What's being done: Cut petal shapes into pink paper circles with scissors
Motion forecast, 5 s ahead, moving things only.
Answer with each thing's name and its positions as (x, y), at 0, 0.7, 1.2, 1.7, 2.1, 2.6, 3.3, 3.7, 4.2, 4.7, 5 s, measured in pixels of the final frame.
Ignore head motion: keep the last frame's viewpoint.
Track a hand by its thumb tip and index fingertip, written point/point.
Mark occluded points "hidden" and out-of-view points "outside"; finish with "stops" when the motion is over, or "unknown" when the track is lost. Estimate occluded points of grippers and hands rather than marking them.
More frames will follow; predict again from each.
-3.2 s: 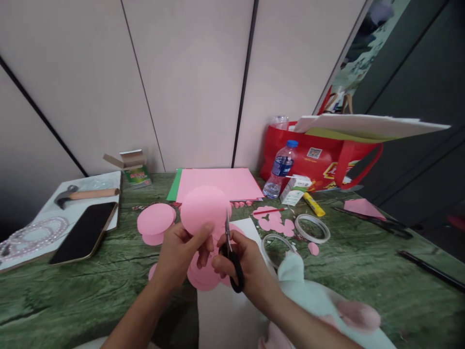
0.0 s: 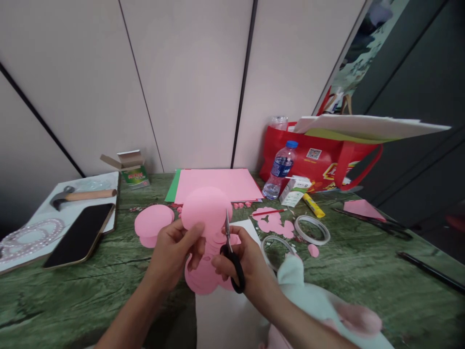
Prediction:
pink paper circle: (206, 212) (206, 221) (206, 219) (205, 212) (200, 217) (207, 220) (206, 216) (207, 210) (204, 222) stops
left hand: (205, 225)/(202, 241) (211, 235)/(197, 252) (208, 233)/(196, 248) (202, 225)/(199, 236) (209, 233)/(200, 255) (213, 237)/(202, 255) (209, 232)/(201, 246) (203, 225)/(199, 236) (211, 235)/(201, 257) stops
right hand: (208, 259)/(223, 236) (208, 264)/(224, 230) (209, 261)/(224, 232) (209, 254)/(223, 233) (206, 259)/(221, 235) (208, 259)/(223, 229) (207, 259)/(224, 231) (209, 257)/(223, 233) (204, 268)/(221, 232) stops

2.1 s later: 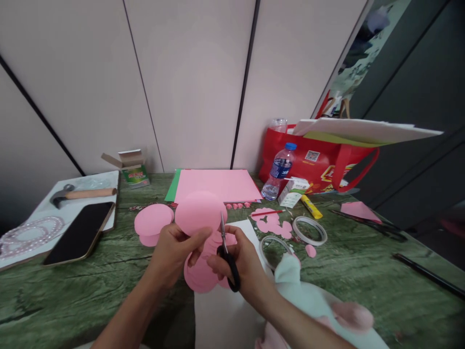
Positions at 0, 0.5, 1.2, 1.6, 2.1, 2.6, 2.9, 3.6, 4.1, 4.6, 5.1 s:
pink paper circle: (201, 215) (207, 219) (206, 215) (207, 209) (204, 221) (205, 220) (204, 220) (206, 211) (208, 221) (208, 216) (208, 214)
left hand: (209, 231)/(200, 253) (213, 236)/(202, 253) (209, 230)/(201, 244) (203, 223)/(200, 235) (211, 233)/(201, 254) (211, 235)/(200, 254) (212, 234)/(199, 253) (206, 225)/(204, 237) (211, 233)/(202, 249) (209, 230)/(200, 246) (207, 228)/(199, 243)

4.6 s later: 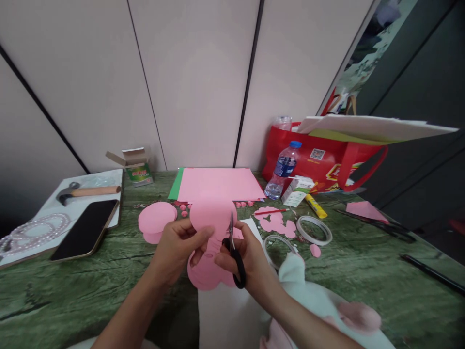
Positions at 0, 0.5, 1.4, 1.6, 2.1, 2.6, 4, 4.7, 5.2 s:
left hand: (213, 228)/(204, 244) (211, 226)/(203, 241) (214, 229)/(207, 241) (214, 230)/(206, 243) (210, 225)/(201, 239) (212, 225)/(207, 240) (210, 225)/(208, 235) (211, 228)/(204, 244) (210, 226)/(206, 242)

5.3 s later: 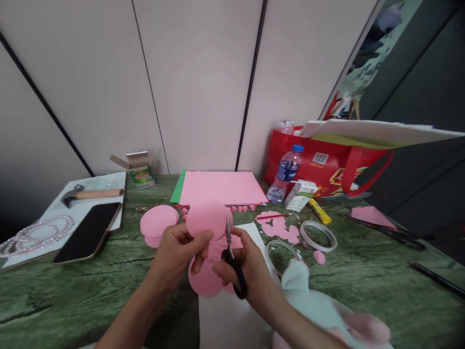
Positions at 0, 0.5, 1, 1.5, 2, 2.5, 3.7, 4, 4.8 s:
left hand: (213, 232)/(206, 249) (210, 227)/(209, 241) (212, 233)/(202, 249) (211, 230)/(199, 244) (208, 228)/(199, 241) (213, 231)/(206, 244) (218, 237)/(211, 253) stops
right hand: (210, 266)/(225, 236) (210, 264)/(226, 235) (210, 269)/(224, 234) (210, 268)/(224, 235) (211, 263)/(225, 235) (209, 267)/(224, 237) (207, 272)/(223, 244) (207, 271)/(227, 252) (206, 272)/(224, 255)

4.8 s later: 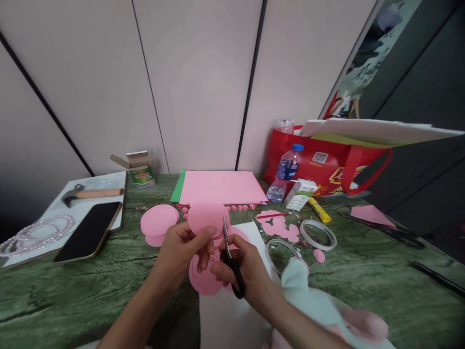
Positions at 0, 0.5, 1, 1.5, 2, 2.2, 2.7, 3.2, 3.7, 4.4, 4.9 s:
right hand: (206, 270)/(224, 254) (209, 269)/(227, 241) (210, 267)/(227, 243) (209, 263)/(228, 242) (208, 269)/(227, 244) (208, 270)/(226, 240) stops

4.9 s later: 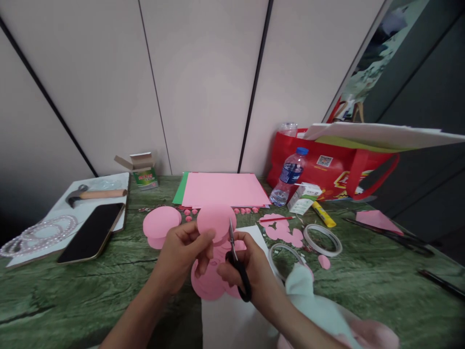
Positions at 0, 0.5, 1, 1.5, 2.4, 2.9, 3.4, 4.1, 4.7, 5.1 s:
left hand: (217, 233)/(211, 246) (224, 241)/(216, 256) (223, 240)/(215, 254) (221, 238)/(214, 250) (224, 242)/(217, 256) (221, 239)/(214, 253) (218, 236)/(210, 248) (221, 240)/(214, 252) (218, 235)/(210, 250) (213, 229)/(207, 243)

